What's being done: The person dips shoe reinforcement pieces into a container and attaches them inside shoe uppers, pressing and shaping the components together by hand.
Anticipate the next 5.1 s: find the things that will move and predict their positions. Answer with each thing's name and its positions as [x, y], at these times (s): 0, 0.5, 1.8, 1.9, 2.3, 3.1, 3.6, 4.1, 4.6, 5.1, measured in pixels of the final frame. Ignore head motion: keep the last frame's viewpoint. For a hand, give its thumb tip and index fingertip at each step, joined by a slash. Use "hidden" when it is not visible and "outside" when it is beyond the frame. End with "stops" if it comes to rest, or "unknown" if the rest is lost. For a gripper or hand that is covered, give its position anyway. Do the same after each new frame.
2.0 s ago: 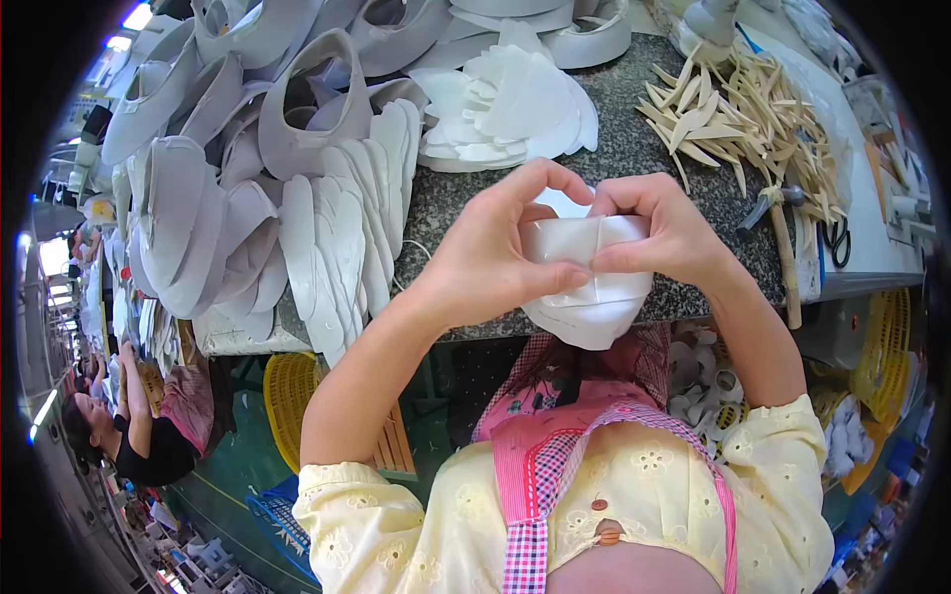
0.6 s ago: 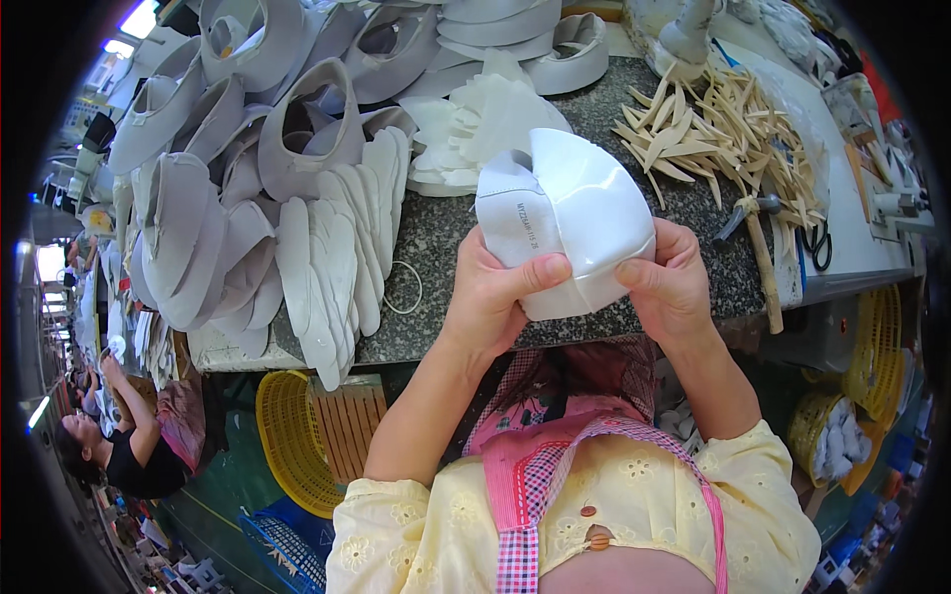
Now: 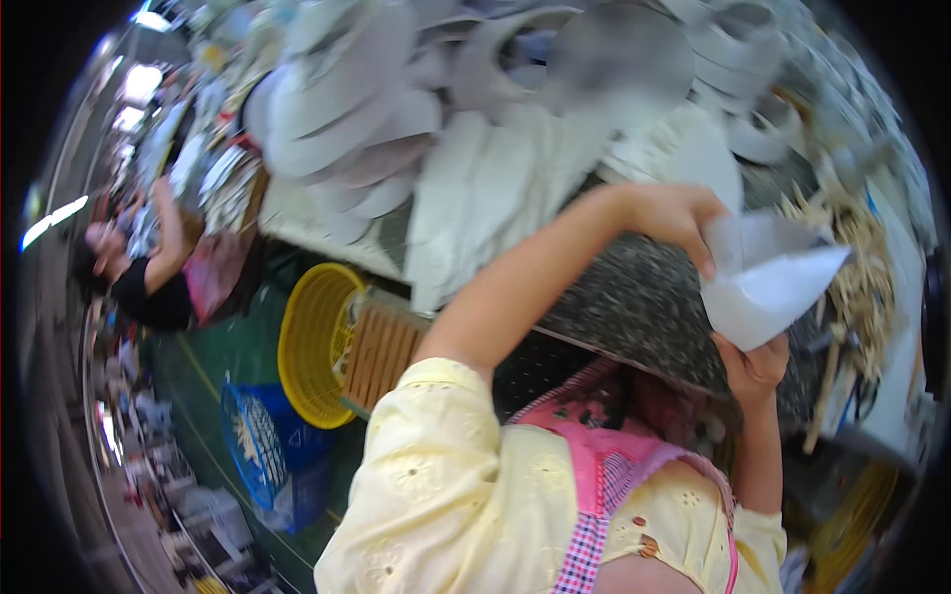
white shoe upper with rhinestone bow: [765, 278] [732, 286] stops
flat white reinforcement piece: [443, 200] [448, 206] [200, 126] [201, 123] [249, 98] [293, 96] [281, 98] [269, 100] [230, 212] [540, 257]
left hand: [706, 280]/[728, 261] [422, 252]/[417, 226] [173, 144]/[173, 147] [175, 141]/[175, 144] [229, 103]/[228, 105] [275, 99]/[270, 99] [298, 89]/[285, 91] [245, 115]/[252, 116] [227, 219]/[232, 207] [496, 268]/[498, 263]
right hand: [720, 330]/[727, 318] [715, 353]/[719, 324] [571, 256]/[567, 220] [580, 256]/[578, 220] [586, 260]/[581, 222] [590, 278]/[581, 245] [590, 280]/[582, 248] [596, 255]/[586, 226] [568, 311]/[550, 281] [565, 289]/[606, 201]

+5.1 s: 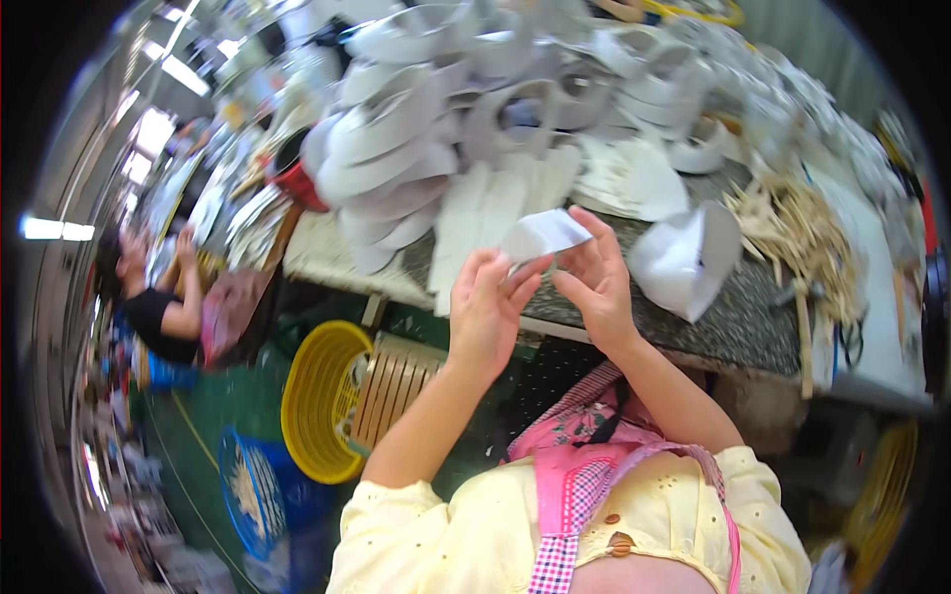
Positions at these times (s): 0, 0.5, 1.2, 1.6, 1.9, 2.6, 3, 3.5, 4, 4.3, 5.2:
white shoe upper with rhinestone bow: [685, 258] [685, 258] [612, 296] [618, 315] [625, 323] [613, 319] [622, 315] [632, 309] [646, 309] [654, 287] [681, 278]
flat white reinforcement piece: [542, 236] [765, 286] [650, 376] [678, 323] hidden hidden hidden hidden hidden hidden [660, 322]
left hand: [510, 254]/[512, 253] [648, 279]/[631, 240] [586, 323]/[604, 306] [602, 327]/[619, 310] [587, 335]/[613, 308] unknown
right hand: [562, 272]/[584, 207] [751, 300]/[751, 284] [661, 379]/[668, 354] [650, 343]/[656, 320] [646, 338]/[653, 323] [633, 346]/[648, 326] [641, 335]/[655, 324] [640, 342]/[652, 327] [654, 341]/[665, 327] [684, 306]/[696, 299] [681, 309]/[691, 301]

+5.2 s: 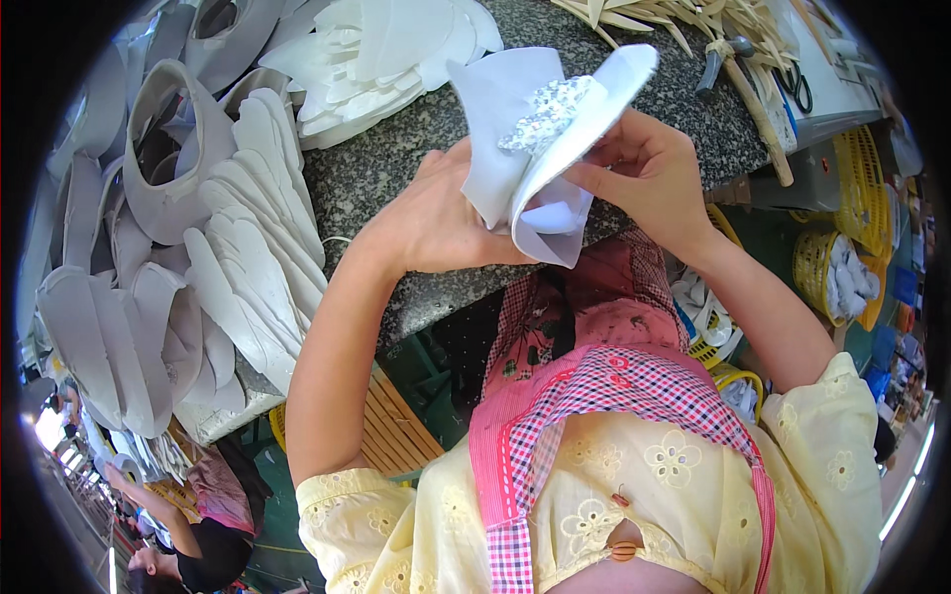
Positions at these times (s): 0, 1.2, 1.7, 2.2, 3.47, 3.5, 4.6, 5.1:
white shoe upper with rhinestone bow: [547, 146] [583, 146] [563, 163] [575, 45] [479, 128] [477, 129] [483, 130] [494, 114]
flat white reinforcement piece: [553, 215] hidden [552, 239] [540, 85] [505, 153] [503, 154] [527, 157] [527, 142]
left hand: [533, 261]/[546, 174] [531, 251]/[518, 223] [498, 267]/[509, 214] [558, 297]/[604, 332] [504, 217]/[500, 182] [504, 218]/[501, 183] [494, 224]/[494, 174] [497, 214]/[491, 177]
right hand: [572, 179]/[579, 154] [609, 143]/[611, 126] [589, 249]/[550, 212] [571, 124]/[557, 104] [550, 157]/[533, 144] [551, 158]/[534, 145] [590, 174]/[550, 176] [601, 172]/[558, 159]

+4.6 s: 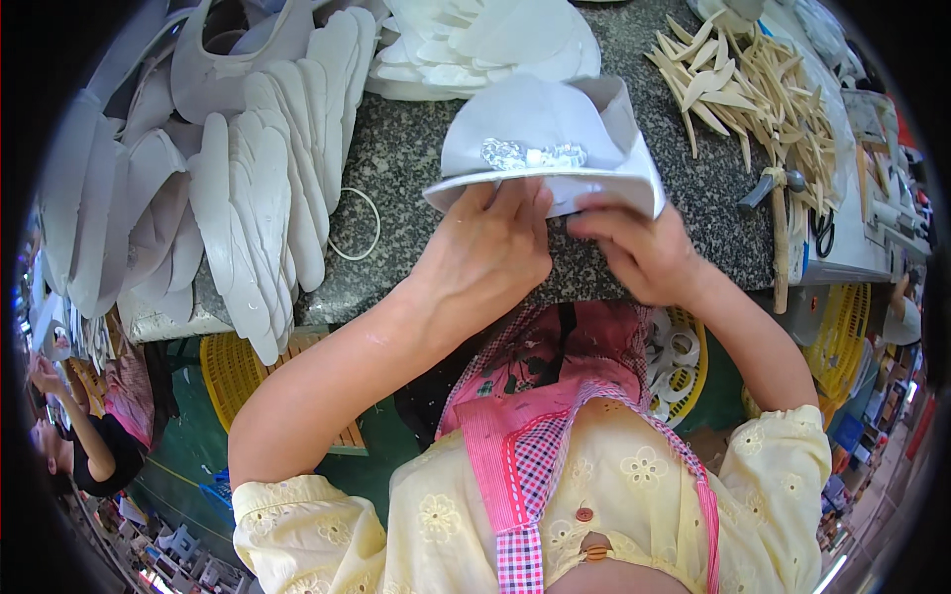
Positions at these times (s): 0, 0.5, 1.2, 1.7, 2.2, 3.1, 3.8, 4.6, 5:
white shoe upper with rhinestone bow: [545, 151] [563, 143] [617, 159] [678, 127] [582, 85] [550, 173] [623, 214] [555, 116] [498, 148]
flat white reinforcement piece: [572, 195] [579, 182] hidden hidden [603, 155] hidden hidden [568, 159] [524, 168]
hammer with wooden handle: [780, 232] [780, 232] [780, 232] [780, 232] [780, 232] [727, 288] [758, 255] [784, 223] [784, 223]
left hand: [514, 242]/[535, 196] [522, 234]/[532, 198] [656, 238]/[598, 119] [617, 110]/[602, 71] [546, 196]/[563, 144] [499, 239]/[521, 201] [535, 239]/[553, 216] [518, 163]/[507, 161] [490, 222]/[490, 209]
right hand: [619, 234]/[586, 221] [630, 237]/[601, 210] [687, 241]/[651, 143] [709, 243]/[701, 156] [757, 228]/[790, 193] [694, 305]/[693, 270] [646, 282]/[648, 251] [747, 132]/[751, 118] [711, 133]/[720, 124]

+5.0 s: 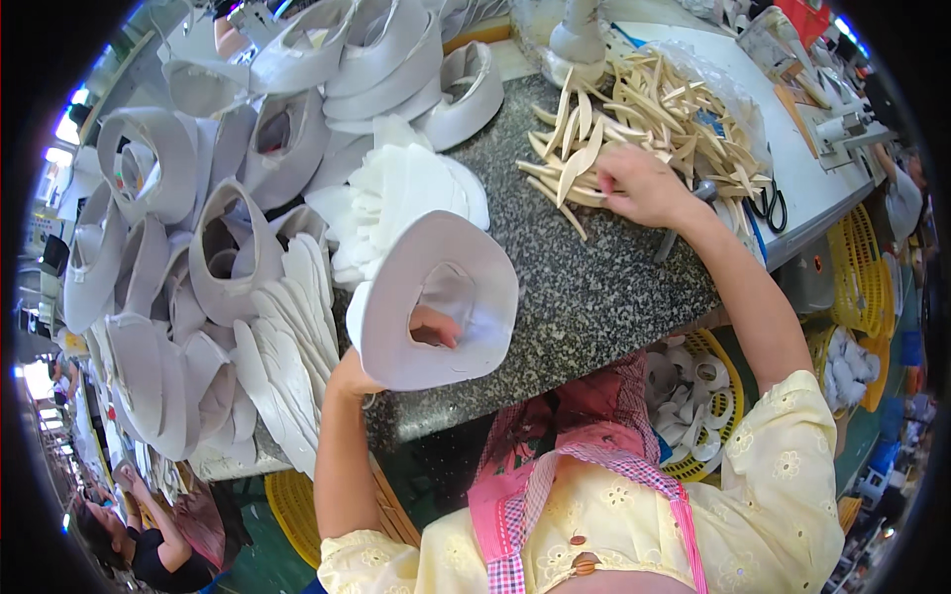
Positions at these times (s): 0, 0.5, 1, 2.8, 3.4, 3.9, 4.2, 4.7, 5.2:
white shoe upper with rhinestone bow: [434, 301] [436, 314] [447, 341] [475, 292] [478, 284] [486, 279] [478, 263] [516, 307] [521, 293]
flat white reinforcement piece: [458, 309] [459, 327] [468, 354] [494, 351] [496, 342] [506, 335] hidden hidden hidden
narrow beige reinforcement strip: [591, 193] [661, 231] [468, 349] [486, 316] [491, 300] hidden hidden hidden hidden
left hand: [444, 358]/[444, 348] [433, 373]/[437, 356] [448, 376]/[450, 313] [460, 369]/[469, 349] [464, 358]/[476, 334] [464, 355]/[479, 325] [463, 336]/[464, 290] [560, 375]/[527, 335] [532, 366]/[507, 350]
right hand: [615, 189]/[616, 178] [653, 203]/[625, 182] [496, 331]/[491, 328] [507, 305]/[495, 296] [502, 298]/[496, 280] [510, 309]/[500, 294] [510, 358]/[490, 314] [604, 314]/[540, 271] [581, 323]/[548, 264]

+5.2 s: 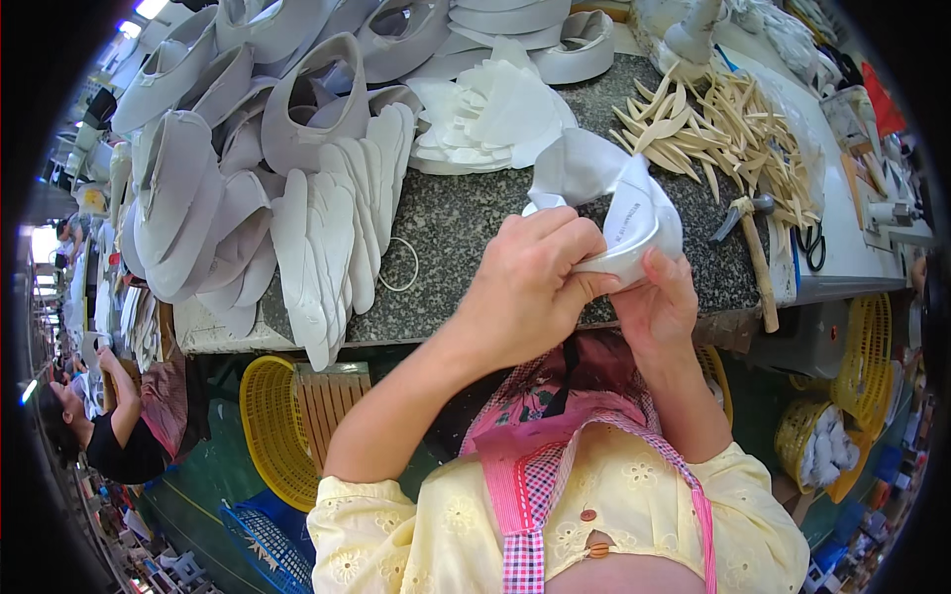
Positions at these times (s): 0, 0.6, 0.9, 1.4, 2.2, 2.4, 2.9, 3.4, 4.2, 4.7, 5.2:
white shoe upper with rhinestone bow: [609, 208] [606, 219] [597, 226] [599, 243] [579, 237] [563, 253] [564, 259] [589, 277] [573, 268] [572, 254] [568, 261]
left hand: [603, 277]/[585, 254] [586, 280]/[573, 256] [560, 292]/[560, 269] [549, 313]/[546, 304] [573, 311]/[565, 287] [560, 313]/[556, 286] [543, 321]/[547, 302] [555, 324]/[564, 297] [567, 278]/[557, 259] [582, 303]/[566, 283] [565, 246]/[573, 244]
right hand: [658, 251]/[631, 200] [622, 249]/[614, 207] [635, 230]/[609, 197] [581, 288]/[610, 241] [605, 275]/[610, 248] [625, 259]/[608, 233] [617, 276]/[602, 235] [613, 279]/[592, 242] [631, 250]/[606, 219] [638, 259]/[612, 223] [611, 289]/[596, 237]

